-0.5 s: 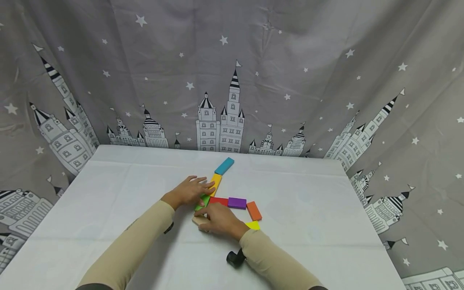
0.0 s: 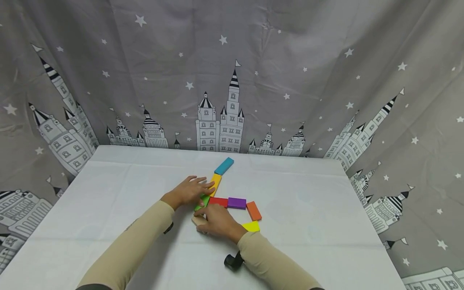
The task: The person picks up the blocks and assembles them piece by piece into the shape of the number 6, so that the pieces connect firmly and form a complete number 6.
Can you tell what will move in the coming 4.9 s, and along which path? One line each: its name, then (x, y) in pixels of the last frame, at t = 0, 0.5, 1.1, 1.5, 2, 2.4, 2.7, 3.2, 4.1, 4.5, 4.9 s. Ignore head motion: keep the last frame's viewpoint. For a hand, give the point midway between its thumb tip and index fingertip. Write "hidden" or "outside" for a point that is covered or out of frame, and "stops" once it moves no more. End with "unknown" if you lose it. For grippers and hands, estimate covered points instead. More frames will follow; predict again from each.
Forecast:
bright yellow block: (251, 227) (251, 227) (251, 227) (248, 228) (249, 228) (246, 229) (239, 229) (230, 230) (221, 232) stops
right hand: (187, 221) (187, 221) (215, 218) (231, 225) (237, 229) (234, 229) (228, 230) (219, 230) (209, 233) stops

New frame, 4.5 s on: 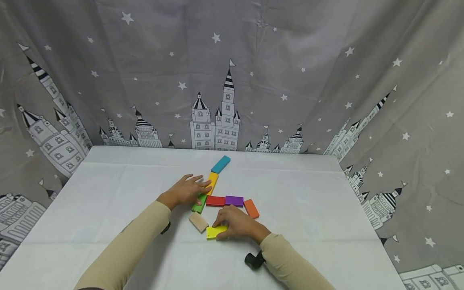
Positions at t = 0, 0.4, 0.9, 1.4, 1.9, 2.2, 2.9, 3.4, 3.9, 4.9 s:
bright yellow block: (217, 232) (216, 232) (209, 239) stops
orange block: (251, 209) (251, 209) (246, 216) (242, 223) (242, 224) (243, 227) (235, 232) (231, 230) (228, 227) (228, 227)
right hand: (206, 233) (205, 233) (221, 216) (234, 218) (236, 220) (235, 223) (227, 229) (222, 229) (219, 226) (218, 227)

